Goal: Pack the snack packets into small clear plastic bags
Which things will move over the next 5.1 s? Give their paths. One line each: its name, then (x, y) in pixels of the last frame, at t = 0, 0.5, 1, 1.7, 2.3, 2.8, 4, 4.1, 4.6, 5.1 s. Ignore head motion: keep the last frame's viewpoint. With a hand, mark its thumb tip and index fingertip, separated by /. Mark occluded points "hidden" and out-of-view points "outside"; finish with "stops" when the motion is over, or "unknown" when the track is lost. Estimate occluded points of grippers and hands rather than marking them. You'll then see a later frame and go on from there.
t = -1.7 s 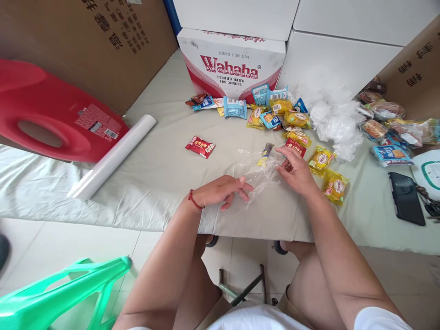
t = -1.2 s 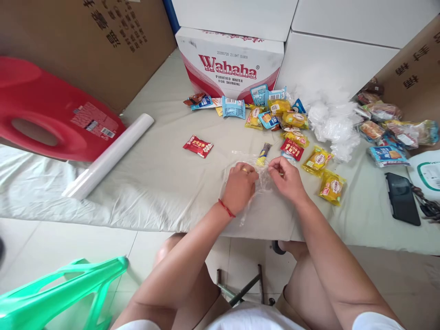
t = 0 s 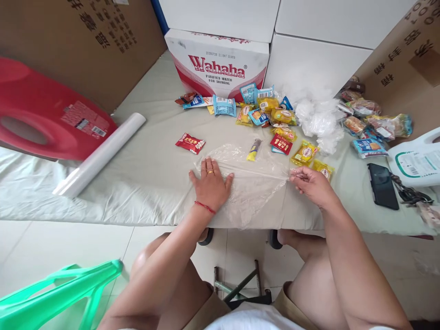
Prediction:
light blue snack packet: (224, 106) (224, 106) (224, 106) (224, 106) (224, 106) (224, 106) (217, 107) (222, 115) stops
white snack packet: (208, 101) (208, 101) (208, 101) (208, 101) (208, 101) (208, 101) (208, 101) (208, 101) (200, 102) (247, 140)
left hand: (231, 174)/(217, 159) (228, 170)/(223, 159) (240, 178)/(240, 166) (237, 172)/(230, 158) (241, 169)/(241, 157) (233, 159)/(229, 147) (234, 165)/(231, 152) (234, 166)/(232, 153) (235, 166)/(232, 152) (217, 167)/(227, 149)
right hand: (291, 178)/(290, 175) (264, 187)/(255, 182) (267, 216)/(253, 224) (268, 176)/(272, 162) (258, 179)/(254, 166) (274, 149)/(269, 150) (226, 121)/(224, 107) (233, 129)/(227, 118) (209, 105)/(208, 104) (256, 130)/(259, 131)

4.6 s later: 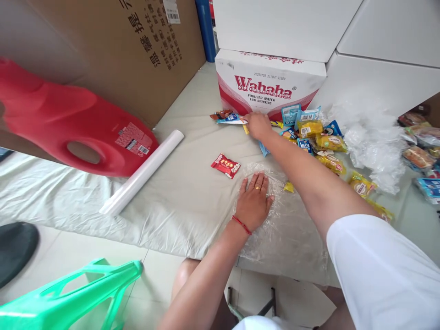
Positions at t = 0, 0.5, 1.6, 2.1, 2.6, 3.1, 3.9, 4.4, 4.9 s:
clear plastic wrap sheet: (285, 225) (282, 223) (276, 228) (276, 227) (283, 225) (282, 225) (280, 225) (280, 224) (283, 218)
white snack packet: (238, 120) (298, 177) (275, 208) (271, 201) (280, 205) (280, 205) (280, 205) (287, 208) (294, 210)
yellow snack packet: (294, 146) (294, 146) (294, 146) (294, 146) (294, 146) (288, 149) (284, 212) (278, 208) (282, 207)
left hand: (273, 196)/(268, 179) (253, 195)/(264, 174) (262, 183)/(262, 171) (264, 181)/(262, 171) (262, 189)/(263, 172) (264, 188)/(263, 174) (260, 187)/(263, 173) (261, 182)/(261, 172) (276, 195)/(265, 174)
right hand: (246, 124)/(244, 121) (313, 169)/(313, 168) (282, 219)/(277, 201) (277, 213)/(273, 197) (303, 162)/(301, 161) (292, 158)/(296, 150) (285, 212)/(284, 195) (279, 211)/(274, 196) (285, 177)/(284, 163)

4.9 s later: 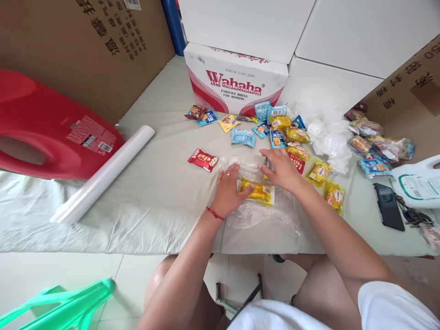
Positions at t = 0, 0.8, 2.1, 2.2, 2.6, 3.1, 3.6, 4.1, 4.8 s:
clear plastic wrap sheet: (260, 204) (258, 206) (254, 208) (254, 208) (246, 205) (249, 209) (254, 208) (251, 200) (238, 192)
white snack packet: (269, 195) hidden hidden hidden (232, 193) hidden hidden hidden hidden
yellow snack packet: (256, 192) (250, 194) (249, 200) (248, 199) (243, 196) (251, 194) (253, 193) (252, 193) (241, 193)
left hand: (253, 184)/(242, 166) (248, 189)/(232, 173) (229, 200)/(253, 186) (227, 206)/(248, 189) (208, 211)/(218, 213) (239, 200)/(255, 199) (245, 197)/(251, 198) (245, 196)/(249, 201) (221, 192)/(221, 193)
right hand: (259, 166)/(258, 154) (258, 205)/(251, 191) (253, 212)/(249, 205) (252, 211)/(248, 206) (257, 204)/(243, 202) (253, 206)/(243, 205) (252, 239)/(248, 215) (263, 211)/(253, 208) (251, 186)/(251, 189)

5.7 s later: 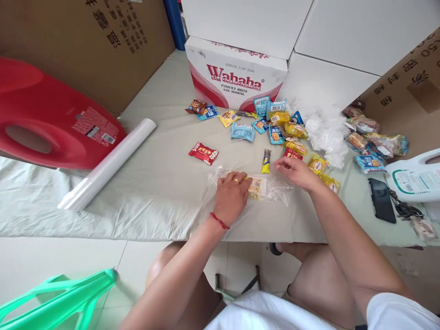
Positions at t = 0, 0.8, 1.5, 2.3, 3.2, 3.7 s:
clear plastic wrap sheet: (254, 188) (253, 188) (240, 183) (234, 184) (244, 180) (252, 172)
yellow snack packet: (253, 188) (252, 187) (245, 184) (235, 184) (242, 180) (249, 176)
left hand: (245, 188)/(252, 182) (243, 191)/(255, 184) (245, 192)/(256, 186) (222, 178)/(221, 180) (257, 200)/(253, 178) (247, 179)/(247, 169)
right hand: (274, 169)/(272, 167) (274, 193)/(277, 194) (255, 180)/(259, 179) (243, 193)/(240, 189) (264, 185)/(260, 177) (282, 188)/(282, 186)

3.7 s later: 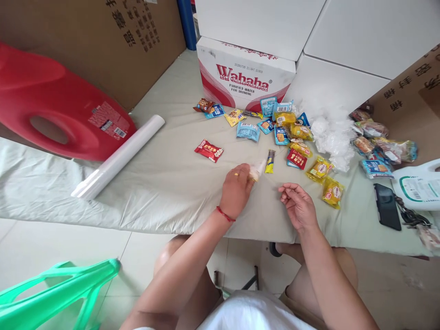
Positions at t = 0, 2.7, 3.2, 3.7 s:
clear plastic wrap sheet: (256, 171) hidden (355, 136) (355, 136)
white snack packet: (257, 170) hidden (355, 136) (355, 136)
left hand: (251, 178)/(251, 168) (276, 191)/(275, 199) stops

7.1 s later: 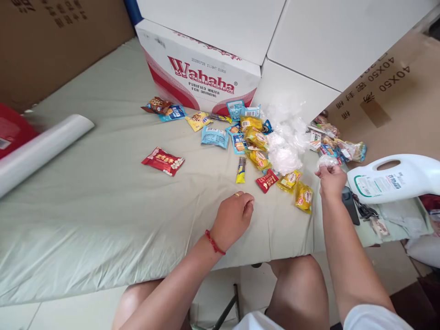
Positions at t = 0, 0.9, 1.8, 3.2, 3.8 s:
crumpled clear plastic wrap: (326, 164) (251, 190) (249, 191) (246, 190) (241, 201)
left hand: (250, 202)/(253, 209) (244, 181)/(238, 192) (242, 187)/(233, 175) (255, 190)/(247, 186) (243, 196)/(236, 197)
right hand: (317, 160)/(317, 166) (273, 174)/(265, 180) (262, 184)/(262, 181) (251, 186)/(251, 181) (246, 193)/(249, 191)

